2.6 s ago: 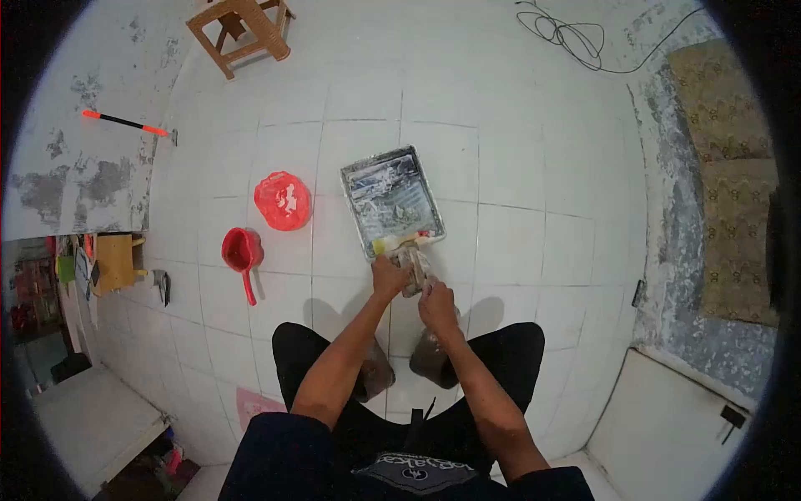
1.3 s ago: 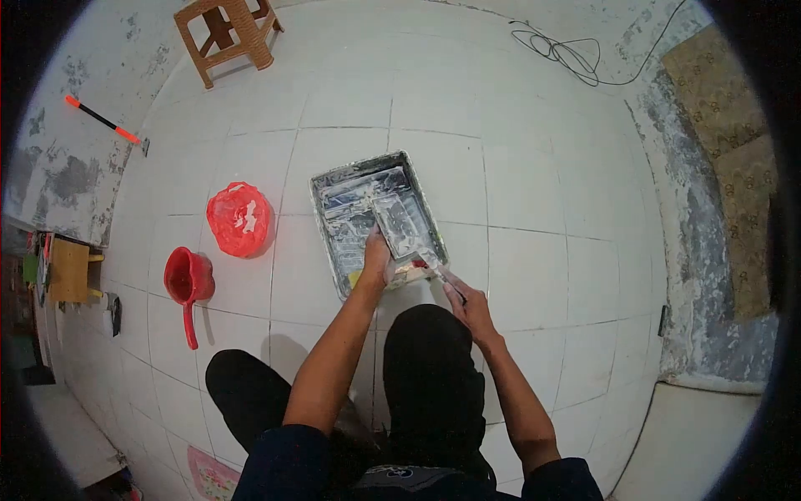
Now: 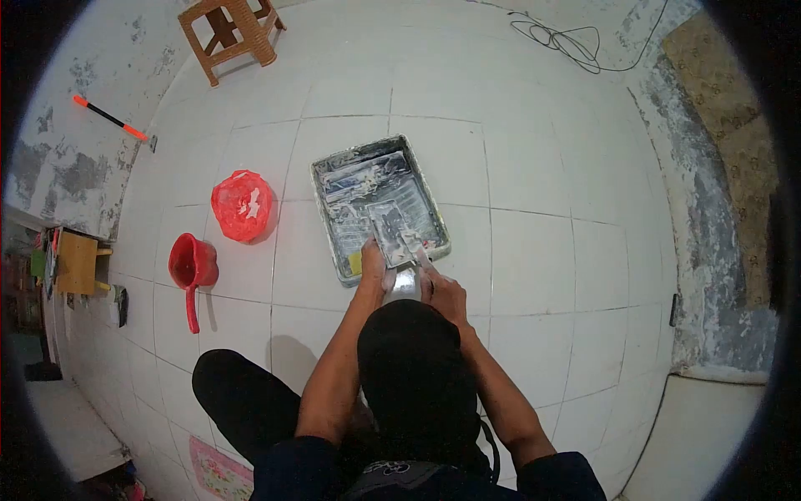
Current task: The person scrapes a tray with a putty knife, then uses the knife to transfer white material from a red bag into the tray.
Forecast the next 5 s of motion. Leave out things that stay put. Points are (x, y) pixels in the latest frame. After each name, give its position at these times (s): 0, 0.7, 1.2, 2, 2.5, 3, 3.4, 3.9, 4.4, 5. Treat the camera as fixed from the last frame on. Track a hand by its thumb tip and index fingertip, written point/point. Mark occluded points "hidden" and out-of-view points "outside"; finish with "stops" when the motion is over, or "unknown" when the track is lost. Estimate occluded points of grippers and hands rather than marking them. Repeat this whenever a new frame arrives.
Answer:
metal putty knife: (424, 263) (433, 257) (439, 247) (428, 260) (427, 253) (427, 259) (437, 252) (444, 254) (443, 252) (447, 269)
rectangular plastering trowel: (393, 235) (395, 249) (398, 253) (384, 251) (401, 268) (384, 263) (398, 258) (388, 244) (385, 235) (362, 243)
plaster-stained paint tray: (379, 209) (379, 209) (380, 208) (380, 208) (380, 204) (394, 198) (399, 193) (401, 200) stops
left hand: (385, 234)/(394, 227) (380, 242)/(389, 235) (383, 237)/(388, 238) (365, 241)/(371, 235) (384, 268)/(397, 260) (376, 264)/(387, 254) (383, 260)/(394, 250) (372, 224)/(374, 228) (396, 235)/(374, 213) (415, 263)/(402, 233)
right hand: (424, 277)/(424, 253) (439, 263)/(438, 254) (441, 250)/(435, 267) (434, 268)/(424, 283) (429, 261)/(426, 275) (430, 269)/(426, 284) (441, 259)/(439, 276) (447, 260)/(441, 275) (447, 261)/(443, 273) (450, 276)/(448, 291)

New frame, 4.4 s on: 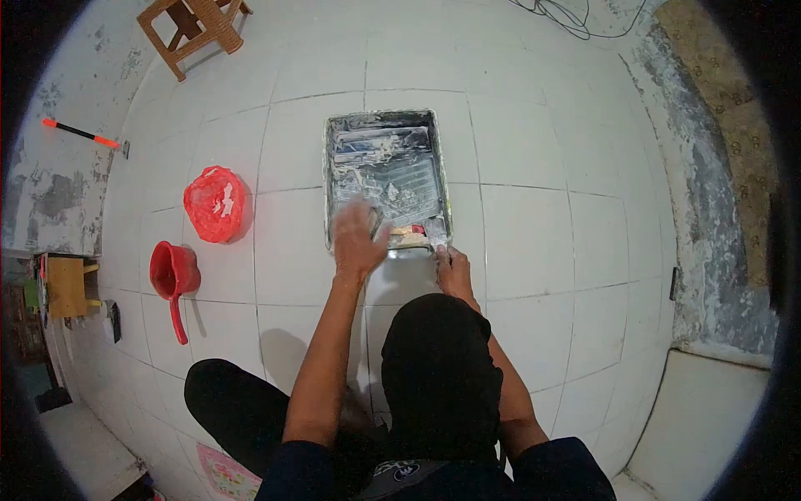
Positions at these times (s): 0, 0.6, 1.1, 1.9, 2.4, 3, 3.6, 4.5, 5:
metal putty knife: (437, 237) (442, 255) (437, 233) (454, 274) (462, 267) (457, 287) (445, 271) (440, 253) (458, 259)
rectangular plastering trowel: (372, 223) (347, 236) stops
left hand: (383, 224)/(357, 201) (407, 252)/(390, 219) stops
right hand: (442, 247)/(438, 259) (446, 262)/(445, 278) (440, 239)/(436, 256) (458, 286)/(452, 297) (464, 286)/(468, 263) (454, 311)/(461, 287) (449, 275)/(446, 292) (445, 260)/(446, 275) (466, 264)/(452, 275)

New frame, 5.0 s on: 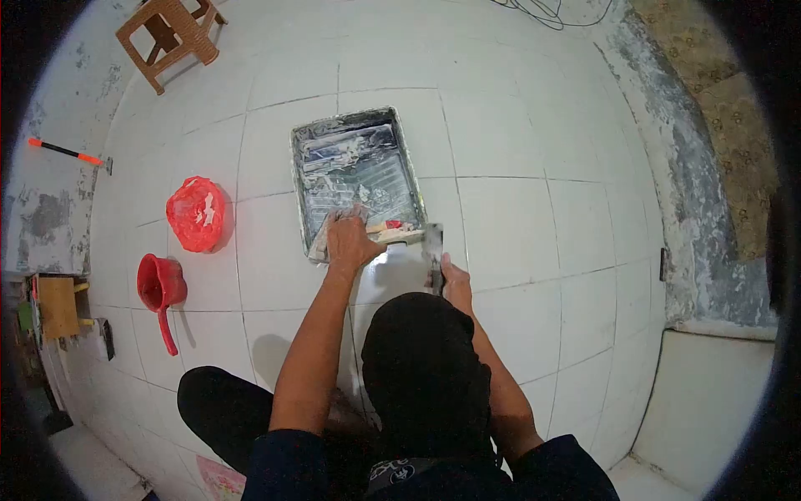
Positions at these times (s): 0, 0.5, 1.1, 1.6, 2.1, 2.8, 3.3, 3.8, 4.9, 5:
metal putty knife: (434, 252) (424, 246) (424, 247) (428, 241) (419, 243) (463, 272) (422, 242) (421, 244) (444, 239) (437, 245)
right hand: (442, 255)/(430, 268) (423, 250)/(424, 266) (426, 254)/(427, 272) (424, 241)/(424, 263) (419, 249)/(422, 270) (458, 282)/(463, 266) (421, 244)/(427, 251) (424, 248)/(425, 263) (449, 261)/(445, 256) (435, 251)/(440, 237)

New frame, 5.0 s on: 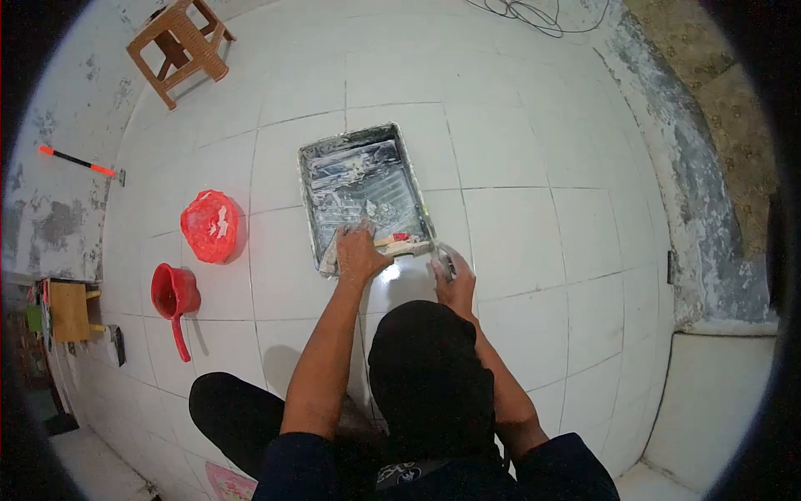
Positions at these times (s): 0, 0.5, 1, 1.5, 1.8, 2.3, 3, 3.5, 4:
metal putty knife: (441, 256) (433, 269) (431, 270) (459, 261) (431, 247) (371, 220) (368, 177) (371, 171) (345, 178)
left hand: (392, 261)/(371, 228) (393, 262)/(371, 228) (390, 264)/(368, 233) (322, 199)/(305, 198) (282, 229)/(281, 229) (299, 236)/(292, 236) (305, 225)/(289, 212) (330, 211)/(303, 205) (332, 211)/(304, 205)
right hand: (438, 261)/(444, 247) (433, 287)/(434, 261) (439, 300)/(435, 280) (476, 295)/(473, 272) (445, 273)/(443, 249) (376, 229)/(374, 218) (382, 177)/(382, 174) (385, 167)/(386, 164) (360, 174)/(365, 169)

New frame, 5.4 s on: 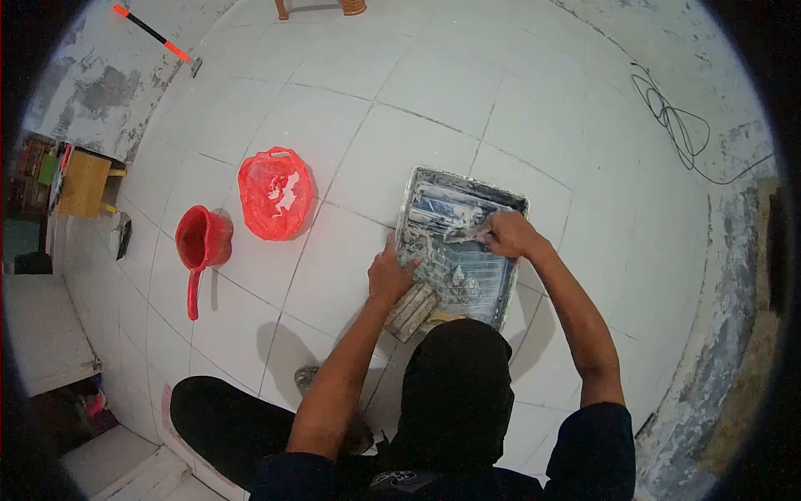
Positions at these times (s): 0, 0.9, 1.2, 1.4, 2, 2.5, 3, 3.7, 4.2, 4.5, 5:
metal putty knife: (468, 235) (445, 224) (437, 222) (434, 223) (456, 229) (435, 223) (471, 275) (513, 324) (523, 337) (563, 349) (503, 271)
right hand: (488, 241)/(479, 231) (469, 229)/(467, 217) (457, 226)/(459, 213) (447, 227)/(451, 214) (467, 233)/(466, 223) (442, 227)/(452, 220) (476, 284)/(480, 277) (521, 332)/(529, 338) (532, 348)/(535, 358) (559, 361)/(549, 373) (501, 288)/(510, 270)

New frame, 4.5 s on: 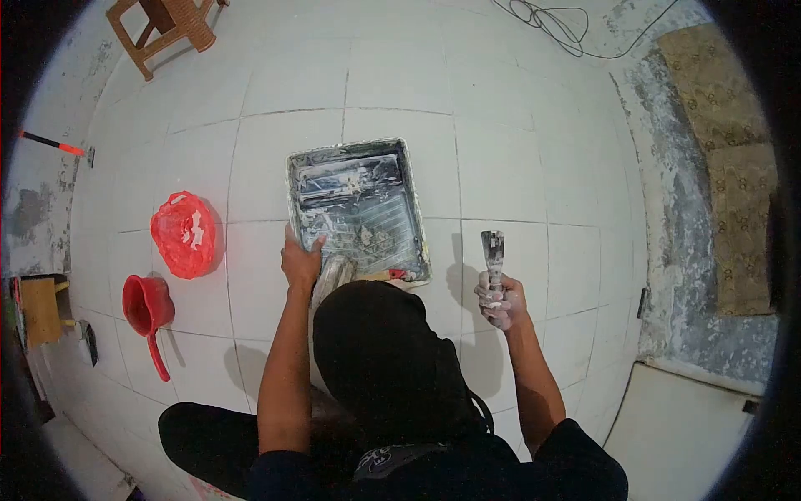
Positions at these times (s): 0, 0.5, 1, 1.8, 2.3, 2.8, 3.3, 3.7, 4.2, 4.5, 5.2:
metal putty knife: (493, 257) (391, 208) (366, 195) (363, 186) (363, 173) (361, 187) (331, 182) (355, 172) (340, 166) (322, 172) (323, 177)
right hand: (496, 270)/(490, 285) (396, 224)/(399, 205) (377, 208)/(381, 205) (374, 207)/(373, 195) (376, 194)/(375, 184) (379, 205)/(381, 197) (352, 189)/(348, 185) (375, 175)/(375, 171) (358, 169)/(355, 160) (343, 176)/(343, 165) (347, 186)/(349, 180)

